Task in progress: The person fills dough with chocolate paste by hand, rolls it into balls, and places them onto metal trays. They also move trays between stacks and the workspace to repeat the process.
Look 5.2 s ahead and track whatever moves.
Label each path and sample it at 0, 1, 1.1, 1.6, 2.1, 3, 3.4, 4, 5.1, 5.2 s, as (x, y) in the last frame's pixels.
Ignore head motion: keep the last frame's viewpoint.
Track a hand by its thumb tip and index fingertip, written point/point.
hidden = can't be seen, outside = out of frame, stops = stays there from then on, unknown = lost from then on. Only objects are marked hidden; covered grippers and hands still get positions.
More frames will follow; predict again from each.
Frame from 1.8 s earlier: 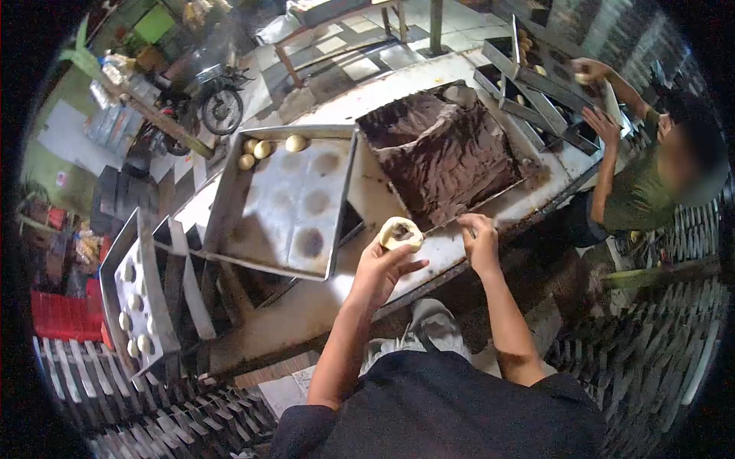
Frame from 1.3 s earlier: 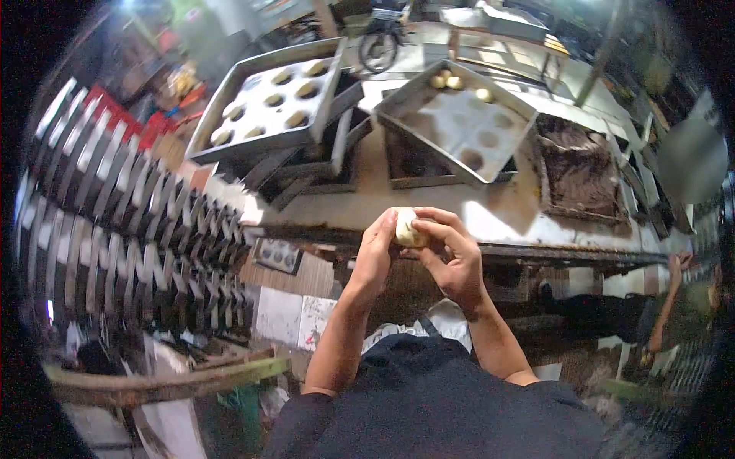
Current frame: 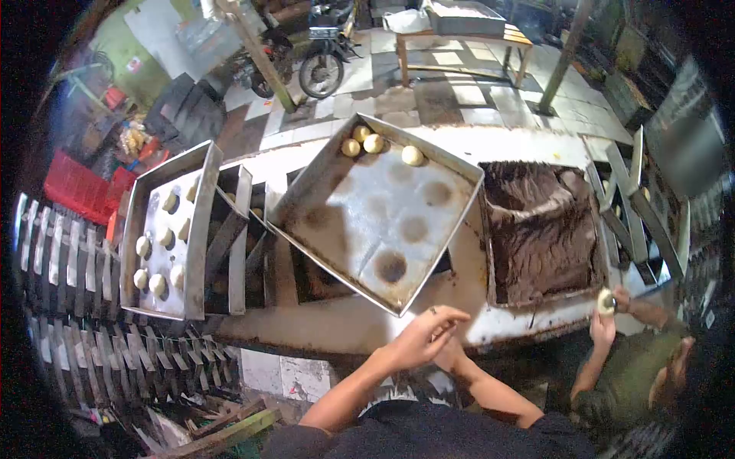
metal baking tray: (377, 213) (377, 213) (377, 213) (377, 213) (377, 213) (370, 246) (186, 217) (151, 230) stops
dough ball: hidden (453, 322) (364, 331) (101, 206) (151, 207) (151, 207) hidden hidden hidden hidden
dough ball: (411, 155) (411, 155) (411, 155) (411, 155) (411, 155) (411, 155) (411, 155) (411, 155) (396, 281) (415, 276)
left hand: (451, 329)/(465, 316) (279, 364)/(289, 356) (242, 359)/(251, 352) (184, 384)/(188, 376) (221, 367)/(227, 361) (226, 356)/(255, 299) (141, 361)/(132, 332) (139, 342)/(147, 331) (388, 362)/(404, 340) (417, 354)/(435, 337)
right hand: (417, 346)/(422, 328) (453, 321)/(449, 314) (339, 342)/(347, 318) (101, 207)/(94, 196) (118, 264)/(110, 255) (495, 323)/(488, 307) (306, 223)/(325, 220) (108, 196)/(113, 185) (446, 418)/(437, 411) (505, 415)/(501, 408)

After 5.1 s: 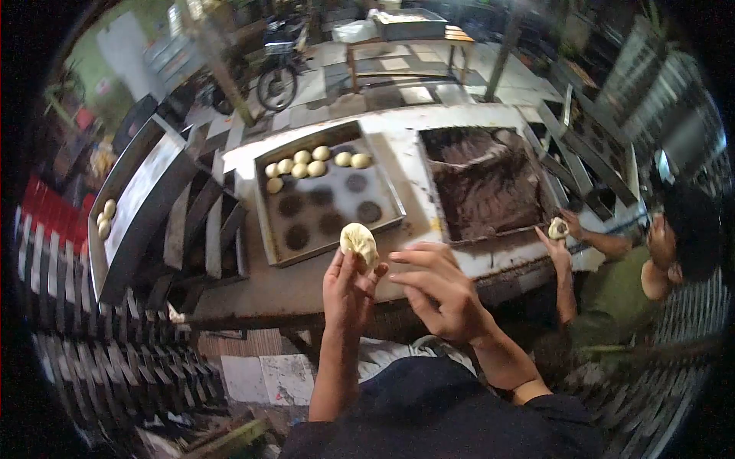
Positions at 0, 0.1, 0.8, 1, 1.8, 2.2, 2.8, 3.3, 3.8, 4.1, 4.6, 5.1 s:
dough ball: (358, 244) (378, 237) (383, 265) (347, 269) (375, 260) (353, 286) (442, 251) (433, 232) (280, 312) (241, 335) hidden hidden
small metal spoon: hidden hidden (480, 254) (481, 252) (472, 230) (468, 220) (465, 218) (491, 241) hidden hidden hidden hidden
left hand: (348, 254)/(361, 238) (372, 241)/(387, 230) (387, 242)/(395, 242) (341, 240)/(349, 237) (387, 233)/(391, 233) (365, 263)/(368, 262) (460, 230)/(460, 230) (444, 212)/(452, 213) (248, 323)/(264, 311) (202, 366)/(195, 353) (280, 325)/(287, 324) (312, 247)/(318, 232)
right hand: (410, 289)/(399, 277) (468, 276)/(460, 266) (482, 258)/(495, 249) (487, 252)/(502, 244) (465, 213)/(462, 209) (476, 215)/(474, 212) (472, 226)/(474, 226) (499, 250)/(501, 245) (274, 341)/(260, 339) (209, 358)/(204, 349) (294, 330)/(292, 319) (367, 296)/(357, 284)

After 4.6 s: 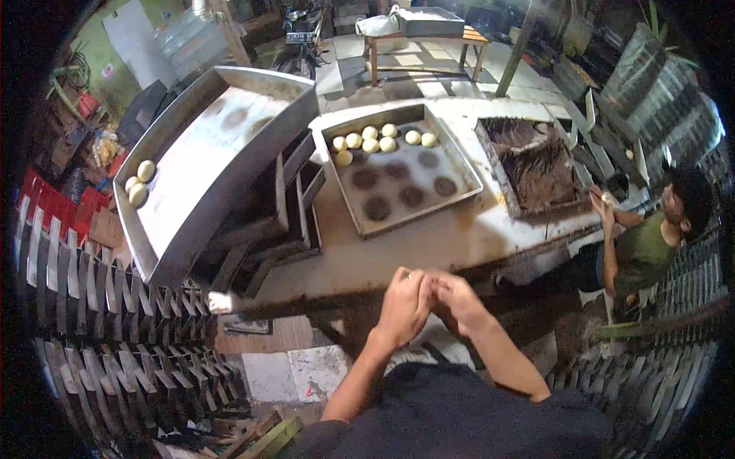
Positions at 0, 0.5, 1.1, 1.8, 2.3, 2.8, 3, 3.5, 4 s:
dough ball: hidden hidden hidden (261, 83) (254, 134) stops
dough ball: (138, 194) (138, 194) (138, 194) (115, 310) (366, 282) (517, 221) (509, 202) (508, 199) (538, 188)
small metal spoon: hidden hidden hidden hidden hidden (552, 221) (549, 212) (525, 202) (546, 200)
left hand: (428, 280)/(427, 281) (443, 204)/(447, 190) (152, 188)/(145, 191) (109, 303)/(95, 285) (366, 280)/(370, 278) (514, 216)/(515, 224) (506, 196)/(507, 201) (503, 192)/(505, 197) (525, 177)/(532, 183)
right hand: (429, 288)/(422, 278) (453, 263)/(445, 252) (454, 241)/(454, 235) (226, 92)/(226, 73) (377, 247)/(376, 247) (547, 227)/(558, 220) (549, 221)/(553, 215) (531, 200)/(530, 201) (551, 204)/(554, 203)

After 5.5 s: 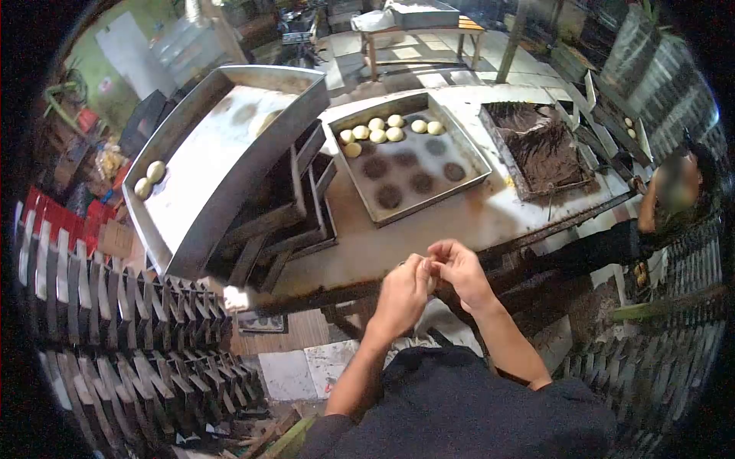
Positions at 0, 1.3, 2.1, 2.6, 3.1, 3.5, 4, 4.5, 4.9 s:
dough ball: (353, 149) (400, 197) (442, 221) (469, 238) (516, 200) (525, 186) (538, 172) (524, 200) (395, 281)
left hand: (426, 260)/(426, 268) (399, 187)/(408, 193) (321, 282)/(327, 271) (470, 230)/(476, 235) (518, 188)/(521, 195) (528, 180)/(527, 181) (531, 158)/(539, 167) (539, 204)/(530, 194) (404, 276)/(392, 265)
right hand: (432, 263)/(428, 254) (475, 216)/(479, 210) (231, 265)/(234, 240) (502, 223)/(504, 216) (553, 186)/(554, 181) (546, 177)/(545, 179) (560, 186)/(564, 187) (536, 205)/(529, 187) (421, 290)/(419, 284)

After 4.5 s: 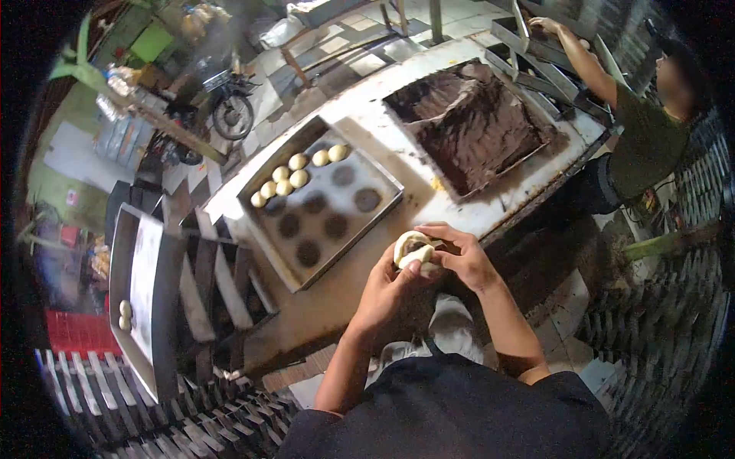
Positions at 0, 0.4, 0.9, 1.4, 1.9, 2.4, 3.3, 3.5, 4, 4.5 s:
dough ball: (415, 251) (284, 375) hidden hidden hidden hidden (156, 354) stops
dough ball: (125, 308) (125, 308) (125, 308) (125, 308) (125, 308) (161, 332) (270, 379) (279, 313) (416, 217) (415, 200)
small metal spoon: hidden hidden hidden hidden hidden hidden hidden hidden (493, 195) (463, 164)
left hand: (423, 266)/(421, 242) (274, 388)/(266, 377) (300, 376)/(313, 374) (339, 278)/(336, 260) (172, 320)/(174, 309) (134, 304)/(126, 297) (264, 379)/(277, 367) (289, 316)/(302, 312) (405, 211)/(416, 209) (408, 190)/(417, 193)
right hand: (430, 256)/(419, 231) (293, 394)/(285, 393) (313, 383)/(308, 373) (374, 282)/(372, 271) (397, 266)/(392, 261) (398, 243)/(405, 234) (185, 373)/(186, 370) (264, 331)/(263, 325) (497, 199)/(506, 189) (472, 158)/(470, 156)

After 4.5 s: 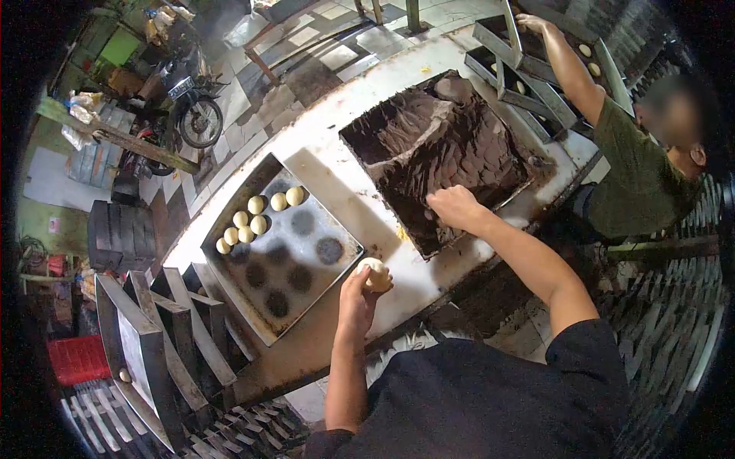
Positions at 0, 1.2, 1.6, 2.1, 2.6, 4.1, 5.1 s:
dough ball: (373, 275) (311, 403) (261, 455) hidden hidden (139, 355) (136, 363)
dough ball: (125, 375) (125, 375) (125, 375) (125, 375) (125, 375) (131, 442) (400, 297)
small metal spoon: (432, 212) hidden hidden hidden hidden hidden (461, 261)
left hand: (365, 266)/(376, 263) (306, 415)/(314, 391) outside/(249, 455) (294, 412)/(301, 409) (318, 326)/(318, 309) (131, 448)/(127, 439) (395, 289)/(406, 289)
right hand: (443, 206)/(440, 203) (331, 409)/(319, 408) outside/(256, 451) (306, 406)/(303, 396) (362, 327)/(357, 321) (138, 383)/(134, 369) (453, 262)/(460, 253)

